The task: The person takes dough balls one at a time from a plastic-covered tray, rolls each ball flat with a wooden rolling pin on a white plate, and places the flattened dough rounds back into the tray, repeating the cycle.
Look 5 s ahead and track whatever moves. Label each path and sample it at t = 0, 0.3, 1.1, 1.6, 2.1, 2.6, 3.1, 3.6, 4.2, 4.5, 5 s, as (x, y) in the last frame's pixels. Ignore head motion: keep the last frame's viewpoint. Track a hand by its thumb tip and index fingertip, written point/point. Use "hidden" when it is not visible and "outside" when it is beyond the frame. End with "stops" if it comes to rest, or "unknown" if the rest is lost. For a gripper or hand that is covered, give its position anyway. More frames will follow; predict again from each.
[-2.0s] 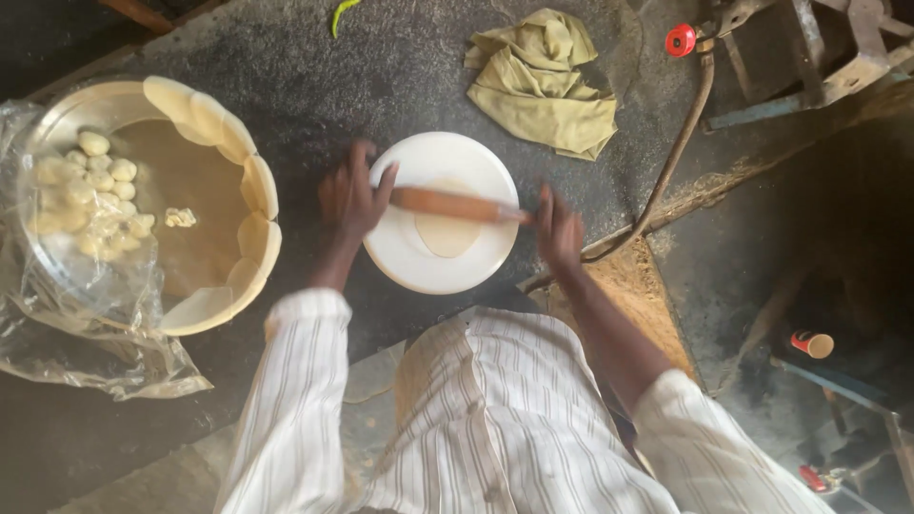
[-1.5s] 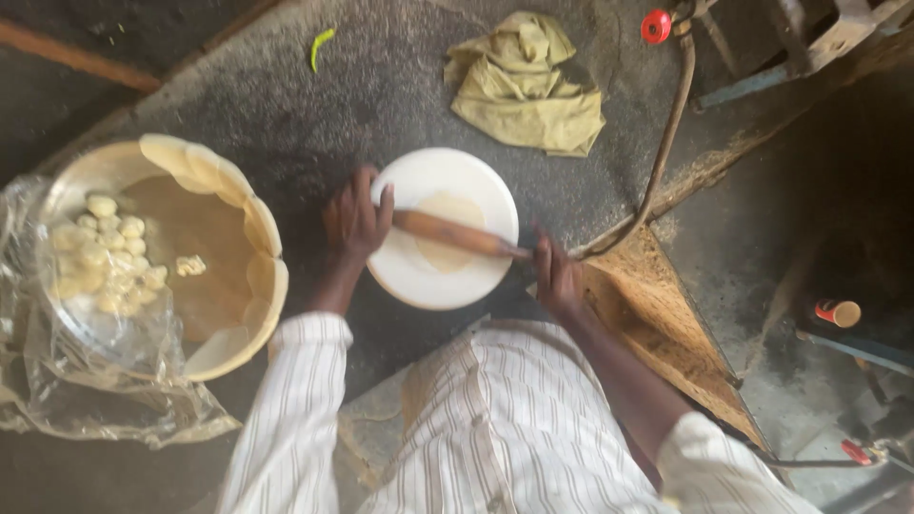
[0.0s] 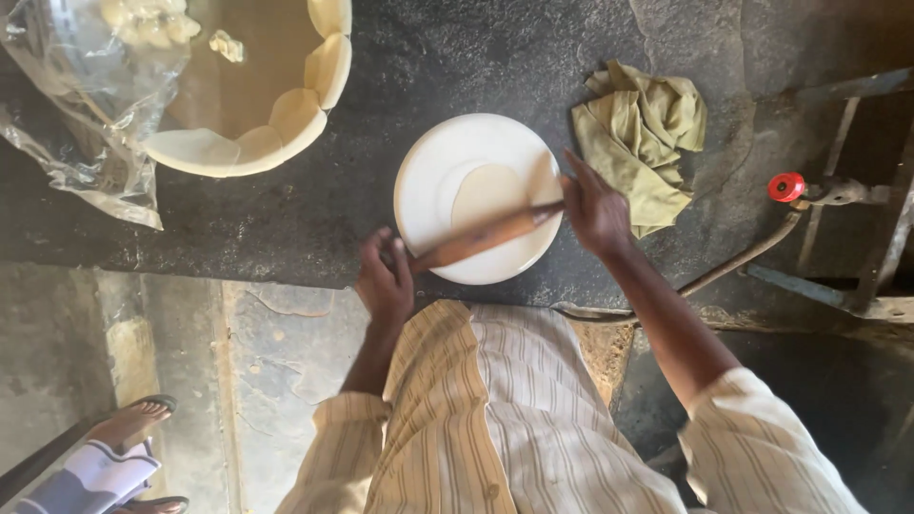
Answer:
wooden rolling pin: (478, 238) (465, 203) (309, 230) (68, 19) (100, 13) (33, 1) (49, 21) stops
flat dough round: (490, 204) (490, 204) (504, 199) (423, 145) outside outside stops
dough ball: outside outside outside outside outside outside (252, 116) (294, 164) (403, 184) (378, 228) hidden
left hand: (399, 245)/(386, 234) (384, 202)/(373, 190) (283, 263)/(257, 238) (61, 88)/(67, 85) (118, 98)/(78, 65) (96, 87)/(68, 51) (228, 118)/(225, 92) (259, 177)/(251, 161) (242, 31)/(245, 26) (244, 17)/(238, 14) (305, 177)/(381, 176)
right hand: (569, 184)/(573, 154) (546, 133)/(540, 105) (539, 184)/(548, 178) (458, 130)/(454, 124) outside outside (269, 139)/(282, 97) (304, 175)/(311, 156) (417, 197)/(422, 172) (385, 235)/(395, 216) (277, 229)/(298, 177)

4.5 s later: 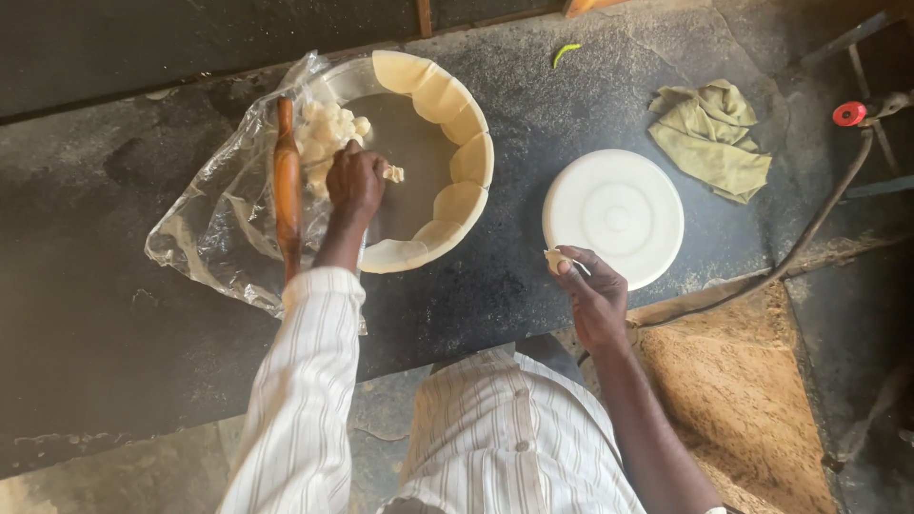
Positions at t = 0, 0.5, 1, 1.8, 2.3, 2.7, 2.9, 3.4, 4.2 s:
wooden rolling pin: (287, 190) (287, 190) (287, 190) (287, 190) (284, 202) (249, 205) (235, 217) (351, 218) (622, 243)
dough ball: (556, 261) hidden hidden (558, 257) (625, 234) (617, 225) (621, 226) (620, 239) (616, 228)
left hand: (390, 157)/(383, 158) (494, 238)/(540, 223) (477, 251)/(532, 231) (418, 197)/(422, 174) (310, 250)/(267, 230) (285, 246)/(259, 240) (272, 257)/(246, 248) (372, 285)/(352, 253) (587, 267)/(586, 235)
right hand: (562, 265)/(560, 250) (493, 282)/(495, 237) (479, 311)/(460, 259) (574, 248)/(551, 242) (613, 241)/(624, 222) (611, 234)/(623, 214) (613, 237)/(625, 217) (600, 248)/(627, 223) (657, 216)/(654, 200)

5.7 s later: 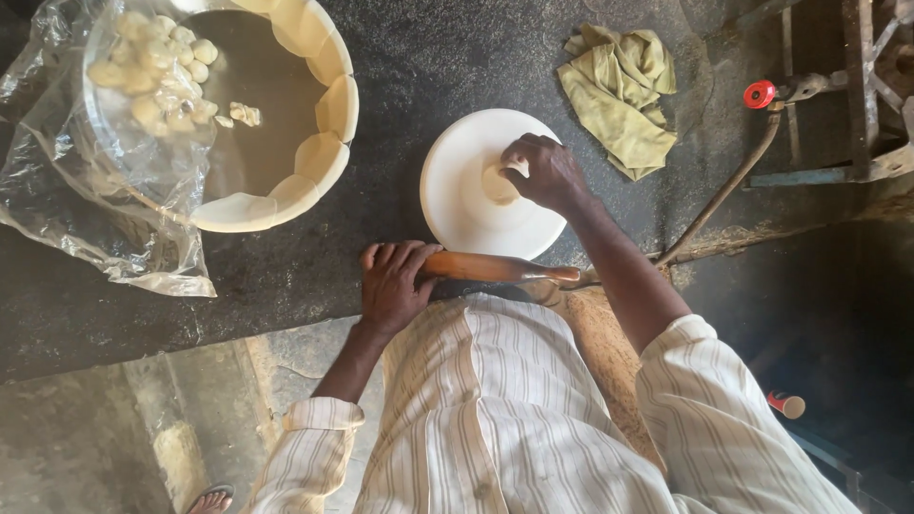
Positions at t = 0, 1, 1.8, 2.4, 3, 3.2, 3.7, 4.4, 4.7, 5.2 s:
wooden rolling pin: (471, 267) (488, 233) (519, 195) (489, 263) (509, 168) (520, 188) (648, 316) outside outside outside
dough ball: (498, 183) (495, 191) (493, 188) (495, 203) stops
left hand: (435, 278)/(435, 246) (442, 263)/(429, 229) (449, 216)/(418, 186) (439, 274)/(426, 239) (458, 192)/(438, 148) (454, 224)/(437, 174) (482, 235)/(481, 182) (545, 425)/(553, 437) (514, 367)/(527, 349) (462, 197)/(456, 175)
right hand: (504, 171)/(507, 161) (523, 187)/(518, 177) (560, 173)/(555, 155) (501, 194)/(501, 180) (585, 181)/(577, 174) (575, 206)/(571, 185) (605, 249)/(614, 231) (537, 479)/(560, 470) (539, 505)/(547, 499) (602, 294)/(613, 280)

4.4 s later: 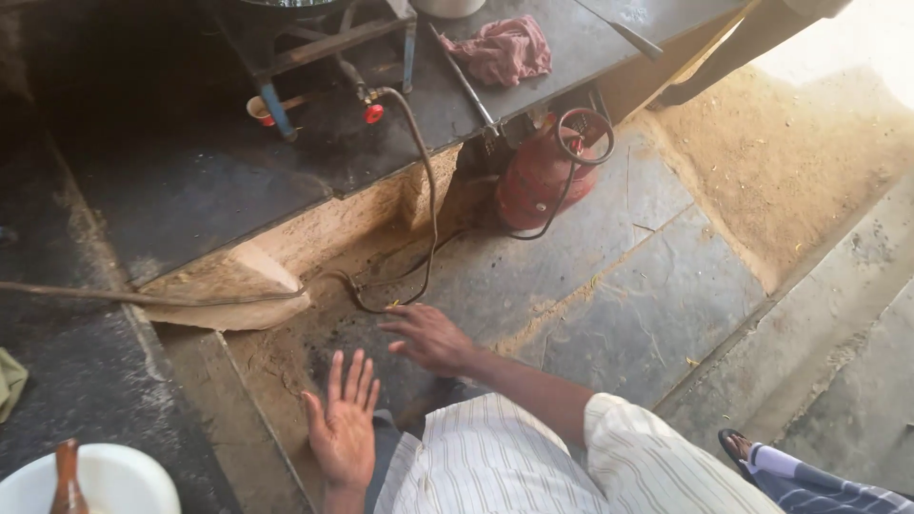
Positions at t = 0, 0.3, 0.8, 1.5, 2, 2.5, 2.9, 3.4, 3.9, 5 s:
wooden rolling pin: (69, 503) (69, 503) outside outside outside outside outside outside outside outside
left hand: (305, 396)/(341, 355) (264, 442)/(260, 415) outside outside outside outside outside outside outside outside
right hand: (392, 352)/(382, 324) (435, 318)/(431, 307) (120, 404)/(107, 390) (46, 464)/(18, 475) outside outside (11, 486)/(43, 470) outside outside outside/(9, 418)

